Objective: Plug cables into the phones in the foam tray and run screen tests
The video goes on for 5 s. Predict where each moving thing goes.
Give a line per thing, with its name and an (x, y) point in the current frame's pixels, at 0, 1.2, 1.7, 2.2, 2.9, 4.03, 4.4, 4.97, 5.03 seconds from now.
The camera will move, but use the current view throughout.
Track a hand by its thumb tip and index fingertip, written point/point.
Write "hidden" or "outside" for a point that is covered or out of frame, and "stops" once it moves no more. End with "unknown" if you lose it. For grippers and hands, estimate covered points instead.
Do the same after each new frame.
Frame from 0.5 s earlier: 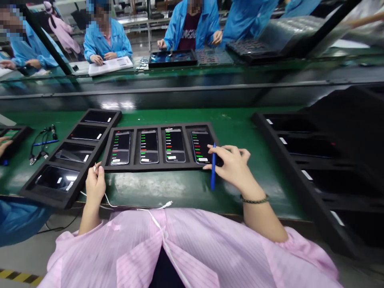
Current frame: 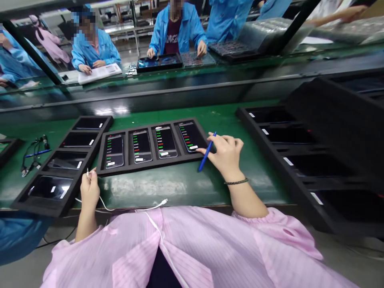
black foam tray of phones: (154, 146) (158, 145) (157, 145) (161, 145) (298, 115) hidden hidden hidden hidden
black foam tray of phones: (69, 158) (69, 158) (69, 158) (69, 158) (69, 158) (69, 158) (69, 160) (113, 153) (125, 153)
blue pen: (208, 152) (193, 169) (183, 164) (187, 161) (322, 141) hidden hidden hidden (220, 156)
white audio jack cable: (102, 202) (130, 193) (130, 193) (129, 192) (128, 189) (58, 239) (70, 221) (85, 217) (83, 218)
smartphone with white label: (65, 162) (65, 162) (65, 162) (65, 162) (65, 162) (65, 162) (66, 162) (104, 155) (116, 156)
smartphone with white label: (80, 140) (80, 140) (80, 140) (80, 140) (80, 140) (80, 140) (80, 143) (123, 140) (136, 143)
smartphone with white label: (91, 123) (91, 123) (91, 123) (91, 123) (91, 123) (91, 123) (89, 130) (139, 128) (154, 131)
left hand: (94, 171)/(96, 172) (111, 159)/(119, 164) (114, 163)/(118, 167) unknown
right hand: (199, 145)/(206, 141) (182, 160)/(182, 161) (177, 156)/(173, 157) (182, 151)/(178, 154) (323, 139)/(323, 128) unknown

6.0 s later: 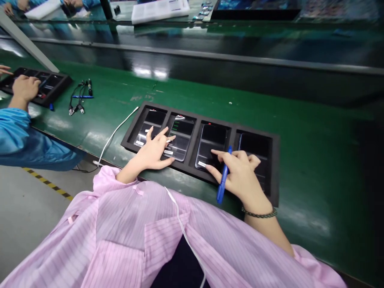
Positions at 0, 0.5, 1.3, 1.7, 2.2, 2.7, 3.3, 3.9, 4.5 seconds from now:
blue pen: (224, 175) (234, 173) (275, 178) (277, 178) (277, 177) (281, 181) (279, 183) (273, 193) (273, 167)
white audio jack cable: (168, 144) (157, 137) (175, 127) (172, 122) (177, 121) (155, 127) (155, 162) (156, 162) (160, 148)
smartphone with white label: (180, 138) (180, 138) (180, 138) (182, 136) (182, 136) (180, 148) (175, 146) stops
left hand: (174, 160)/(171, 148) (173, 152)/(167, 137) (181, 151)/(175, 127) (180, 150)/(175, 124) (179, 147)/(176, 122) (172, 146)/(166, 128) (147, 157)/(151, 165) (159, 162)/(154, 165) (162, 149)/(158, 155)
right hand: (206, 164)/(210, 157) (219, 159)/(222, 153) (277, 161)/(275, 167) (276, 161)/(272, 168) (275, 160)/(272, 167) (277, 165)/(275, 171) (275, 167)/(264, 166) (267, 173)/(266, 178) (266, 160)/(285, 169)

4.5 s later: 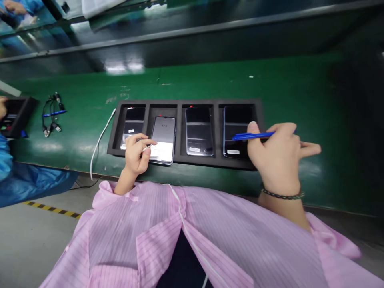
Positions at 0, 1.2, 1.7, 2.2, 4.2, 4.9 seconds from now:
blue pen: (261, 135) hidden hidden (262, 154) (285, 171) (206, 179)
white audio jack cable: (147, 148) (218, 131) (208, 127) (206, 127) (180, 139) (139, 165)
smartphone with white label: (199, 131) (198, 125) (190, 126) (194, 134) (187, 138) (187, 138)
smartphone with white label: (239, 131) hidden hidden (227, 141) (216, 141) (216, 141)
left hand: (148, 150)/(148, 156) (208, 143)/(204, 135) (196, 136)/(198, 132) (200, 152)/(193, 132) (180, 149)/(177, 142) (143, 165)/(135, 171)

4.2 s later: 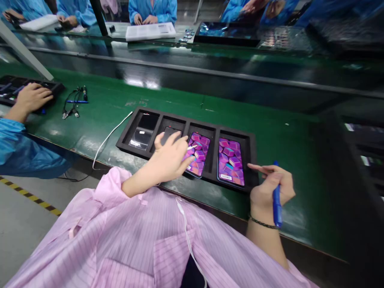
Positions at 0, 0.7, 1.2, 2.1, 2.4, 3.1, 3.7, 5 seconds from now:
blue pen: (277, 195) (211, 186) (175, 166) (187, 163) (190, 155) (189, 167) (193, 156) (189, 172)
white audio jack cable: (192, 148) (150, 162) (141, 163) (138, 162) (116, 156) (116, 151) (138, 173) (150, 174)
white USB cable: (109, 134) (109, 134) (109, 134) (109, 134) (109, 134) (117, 115) (150, 169) (158, 169)
left hand: (191, 156)/(188, 150) (153, 162)/(144, 167) (147, 162)/(139, 166) (145, 162)/(135, 166) (112, 145)/(108, 149) (120, 111)/(113, 111) (150, 171)/(137, 171) (156, 172)/(148, 175)
right hand: (281, 171)/(260, 169) (194, 170)/(190, 162) (157, 164)/(162, 158) (168, 159)/(167, 152) (173, 149)/(175, 143) (171, 162)/(173, 157) (172, 158)/(178, 147) (170, 170)/(175, 162)

